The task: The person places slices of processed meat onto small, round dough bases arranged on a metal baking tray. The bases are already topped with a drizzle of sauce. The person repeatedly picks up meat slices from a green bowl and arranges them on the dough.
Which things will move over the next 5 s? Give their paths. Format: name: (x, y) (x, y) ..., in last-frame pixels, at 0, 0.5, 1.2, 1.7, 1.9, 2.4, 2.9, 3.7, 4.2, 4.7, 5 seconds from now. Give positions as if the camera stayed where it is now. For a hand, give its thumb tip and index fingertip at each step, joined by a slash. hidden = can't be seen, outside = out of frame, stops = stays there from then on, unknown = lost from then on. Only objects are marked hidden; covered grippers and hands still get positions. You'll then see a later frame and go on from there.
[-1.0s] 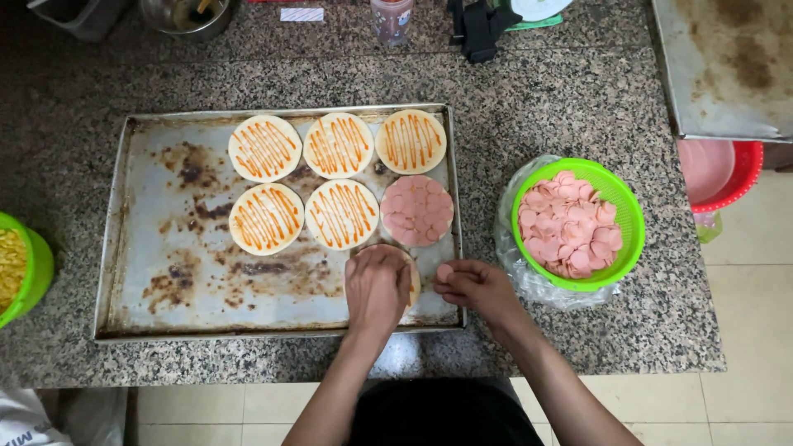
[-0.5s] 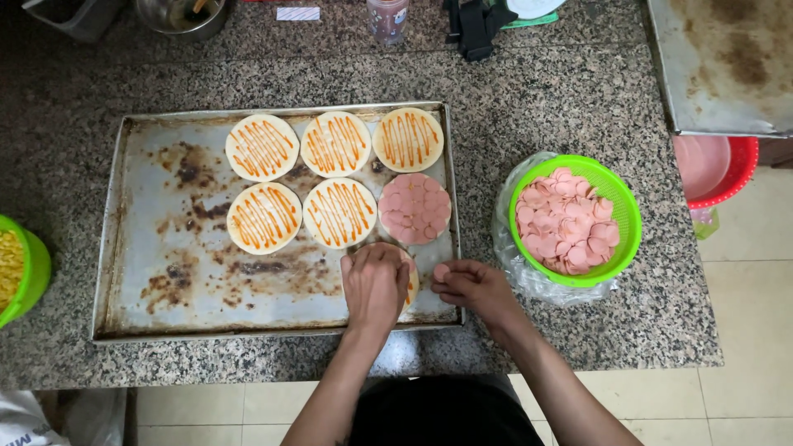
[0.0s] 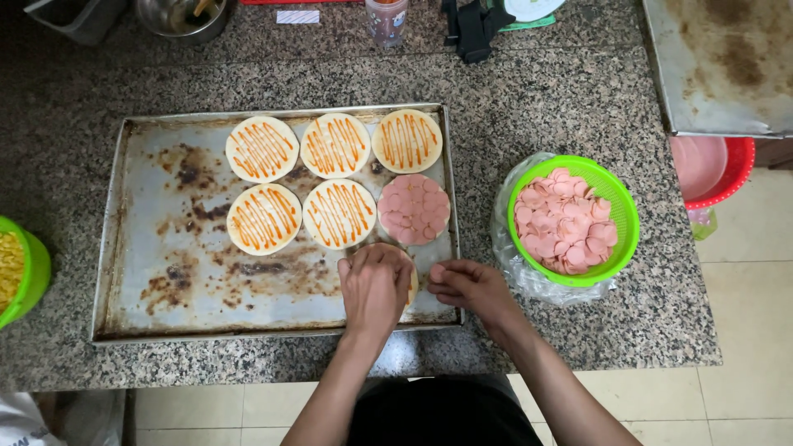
left hand: (412, 266)/(401, 277) (426, 283)/(421, 283) (408, 283)/(402, 283) (408, 280)/(402, 279) (414, 283)/(410, 279) (411, 298)/(412, 297) (405, 295)/(395, 302) (383, 286)/(370, 290) (662, 406)/(685, 355) outside outside
right hand: (440, 275)/(435, 268) (433, 277)/(425, 277) (445, 279)/(443, 274) (439, 278)/(436, 276) (430, 281)/(427, 278) (439, 283)/(428, 278) (423, 295)/(410, 285) (439, 274)/(425, 270) (706, 286)/(659, 257) outside outside

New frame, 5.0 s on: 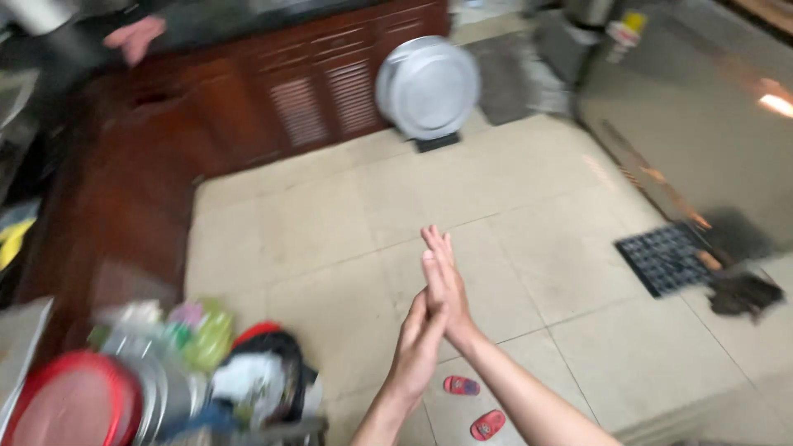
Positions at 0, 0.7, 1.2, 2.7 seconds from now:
left hand: (437, 303)/(441, 280) (602, 162)/(610, 172) outside outside
right hand: (429, 255)/(423, 233) (764, 337)/(766, 342) outside outside

